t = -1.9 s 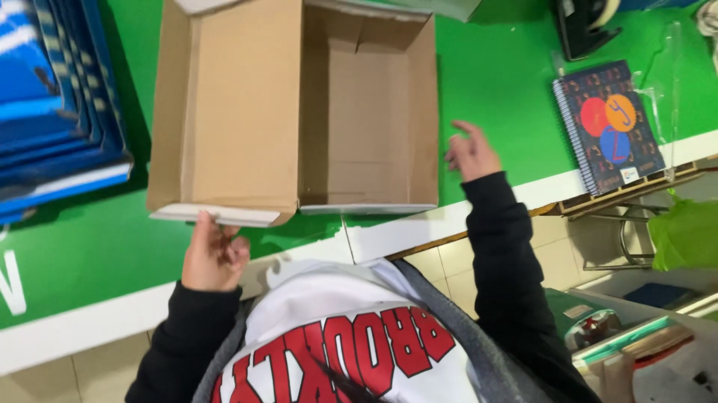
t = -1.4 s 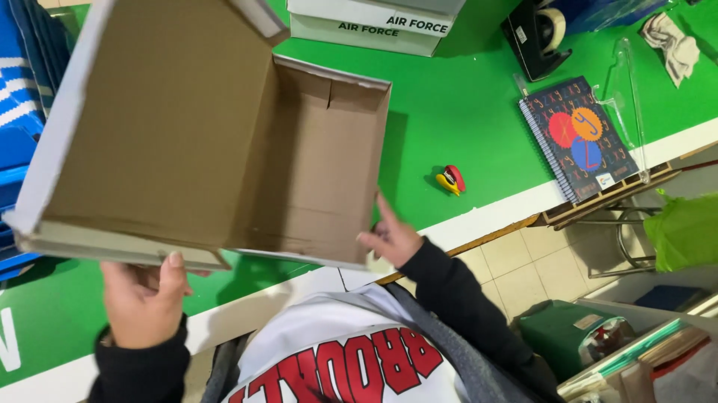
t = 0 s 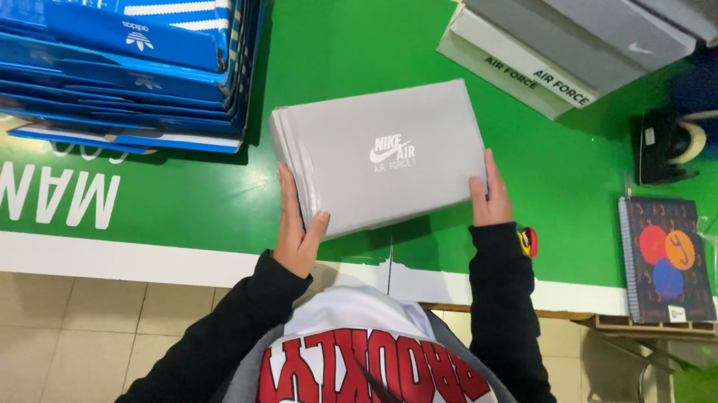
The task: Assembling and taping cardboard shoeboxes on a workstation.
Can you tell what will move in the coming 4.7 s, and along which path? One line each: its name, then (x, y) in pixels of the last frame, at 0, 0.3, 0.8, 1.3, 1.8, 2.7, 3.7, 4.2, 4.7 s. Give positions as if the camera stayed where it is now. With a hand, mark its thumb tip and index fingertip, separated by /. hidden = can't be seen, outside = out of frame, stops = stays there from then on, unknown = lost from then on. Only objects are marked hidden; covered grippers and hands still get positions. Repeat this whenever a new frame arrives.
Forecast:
grey Nike Air shoebox: (379, 157) (385, 162) (425, 179) (399, 160) (366, 143) (373, 174) (299, 162) (339, 155) (345, 154)
black tape dispenser: (669, 146) (669, 146) (669, 146) (669, 146) (669, 146) (669, 146) (669, 146) (660, 173) (620, 167)
left hand: (324, 213)/(284, 167) (321, 219)/(285, 178) (324, 248)/(292, 186) (327, 276)/(303, 240) (378, 268)/(381, 230) (395, 260)/(404, 245) (263, 278)/(267, 262) (319, 276)/(324, 261) (327, 274)/(326, 256)
right hand: (472, 179)/(488, 152) (478, 183)/(492, 163) (474, 243)/(487, 216) (430, 206)/(449, 173) (392, 278)/(412, 240) (390, 270)/(405, 259) (644, 195)/(694, 201) (623, 194)/(650, 198) (574, 191)/(598, 195)

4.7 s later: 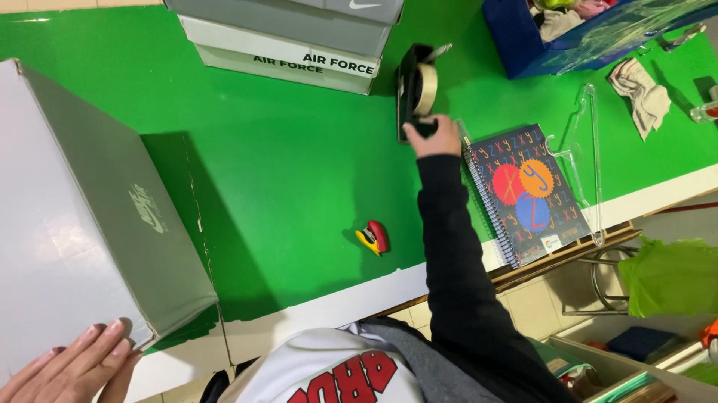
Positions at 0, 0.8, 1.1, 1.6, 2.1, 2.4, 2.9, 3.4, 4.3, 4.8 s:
grey Nike Air shoebox: (90, 218) (86, 219) (88, 216) (83, 220) (66, 277) (69, 282) (72, 282) (66, 287) (69, 286) (71, 284)
black tape dispenser: (417, 92) (409, 122) (409, 122) (407, 113) (406, 130) (408, 127) (410, 126) (359, 164) stops
strip of clear tape: hidden hidden hidden hidden hidden hidden hidden (330, 248) (171, 340) (171, 339)
left hand: (133, 361)/(118, 345) (131, 360)/(118, 347) (127, 353)/(119, 342) (127, 359)/(120, 345) (135, 362)/(131, 365) (133, 358)/(128, 361) (133, 354)/(128, 357) (131, 363)/(122, 364) (121, 376)/(111, 380) (124, 371)/(113, 376)
right hand: (407, 127)/(430, 121) (414, 149)/(417, 150) (423, 155)/(418, 152) (419, 161)/(411, 160) (420, 168)/(413, 173) (418, 162)/(412, 169) (418, 159)/(413, 166) (322, 221)/(322, 233) (170, 333)/(189, 331) (162, 340)/(201, 327)

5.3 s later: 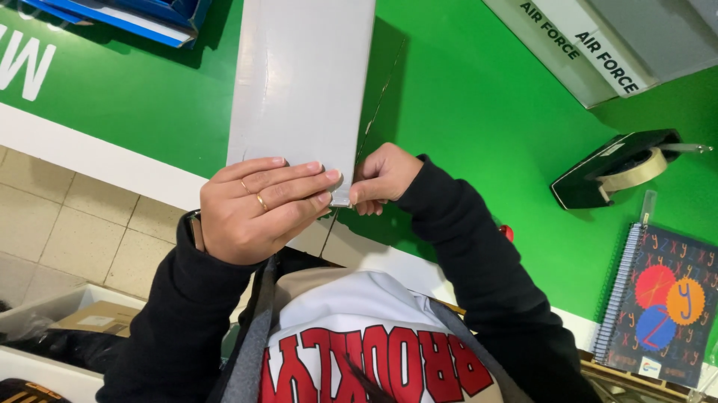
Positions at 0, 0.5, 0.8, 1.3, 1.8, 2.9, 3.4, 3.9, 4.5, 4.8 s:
grey Nike Air shoebox: (303, 87) (307, 82) (308, 78) (317, 37) (305, 59) (284, 53) stops
left hand: (323, 198)/(318, 198) (323, 200)/(318, 203) (326, 200)/(314, 200) (327, 204)/(343, 185) (335, 218)/(336, 211) (295, 382)/(317, 368) unknown
right hand: (348, 195)/(359, 202) (364, 207)/(358, 184) (356, 208)/(335, 195) (361, 209)/(359, 195) (601, 202)/(614, 197) (580, 186)/(572, 191) (576, 185)/(564, 190) (579, 187)/(577, 187) (585, 193)/(575, 190) (575, 187)/(562, 187)

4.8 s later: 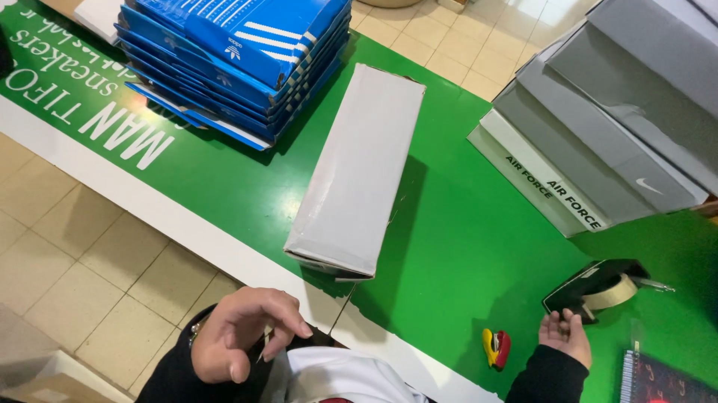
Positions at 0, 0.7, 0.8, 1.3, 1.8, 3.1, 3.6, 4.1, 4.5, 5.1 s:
strip of clear tape: hidden (533, 314) (524, 311) (392, 294) (357, 277) (357, 278) (354, 281) hidden hidden hidden
left hand: (228, 370)/(301, 331) (323, 317)/(322, 280) (333, 305)/(330, 273) (347, 282)/(348, 269) (340, 276)/(345, 271) (335, 283)/(356, 269) (331, 280)/(351, 272) (334, 283)/(349, 278) stops
right hand: (582, 320)/(571, 319) (547, 316)/(537, 314) (537, 310)/(528, 308) (406, 289)/(400, 293) (374, 275)/(370, 277) (357, 276)/(371, 297) (352, 283)/(363, 298) (349, 293)/(364, 294) (346, 292)/(360, 288) (359, 283)/(360, 284)

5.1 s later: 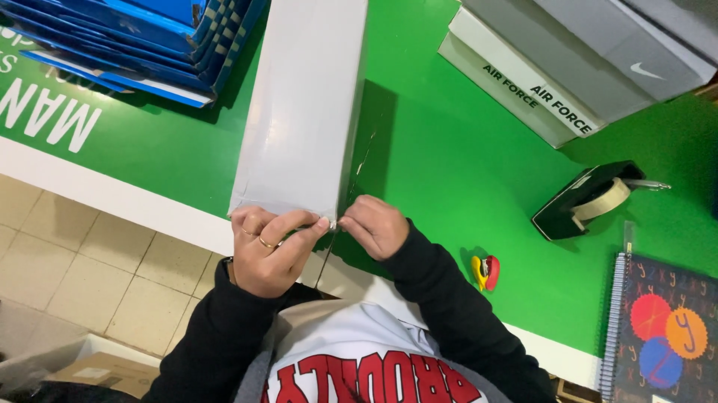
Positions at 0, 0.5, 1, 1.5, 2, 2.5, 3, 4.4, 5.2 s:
grey Nike Air shoebox: (300, 103) (304, 103) (307, 100) (305, 105) (297, 99) (304, 101) (314, 100) (327, 130) (341, 133)
left hand: (312, 232)/(323, 225) (314, 231)/(322, 226) (315, 229)/(321, 227) (318, 228)/(328, 212) (319, 226)/(325, 211) (323, 227)/(328, 213) (323, 227)/(324, 219) (234, 159)/(239, 135) (239, 194)/(241, 160)
right hand: (343, 221)/(345, 221) (329, 210)/(346, 205) (327, 214)/(339, 205) (347, 211)/(358, 200) (350, 224)/(344, 215) (350, 226)/(347, 217) (359, 231)/(354, 215) (360, 242)/(397, 200) (368, 216)/(408, 168)

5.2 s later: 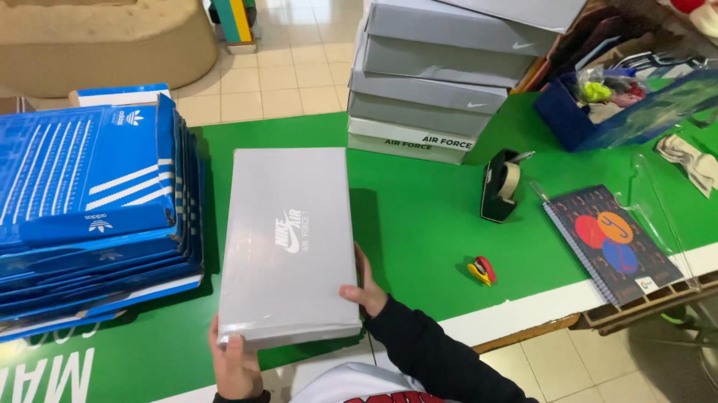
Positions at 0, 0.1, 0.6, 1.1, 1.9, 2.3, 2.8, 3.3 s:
grey Nike Air shoebox: (289, 244) (287, 232) (309, 139) stops
left hand: (233, 336)/(221, 312) (224, 339)/(209, 312) (233, 350)/(221, 327) (251, 329)/(241, 310) (98, 370)/(91, 362) outside outside outside
right hand: (341, 287)/(351, 241) (339, 266)/(348, 228) (345, 149)/(357, 140) (372, 190)/(378, 169) (385, 279)/(380, 278) (389, 300)/(387, 297) (390, 308)/(389, 304) (382, 304)/(383, 300)

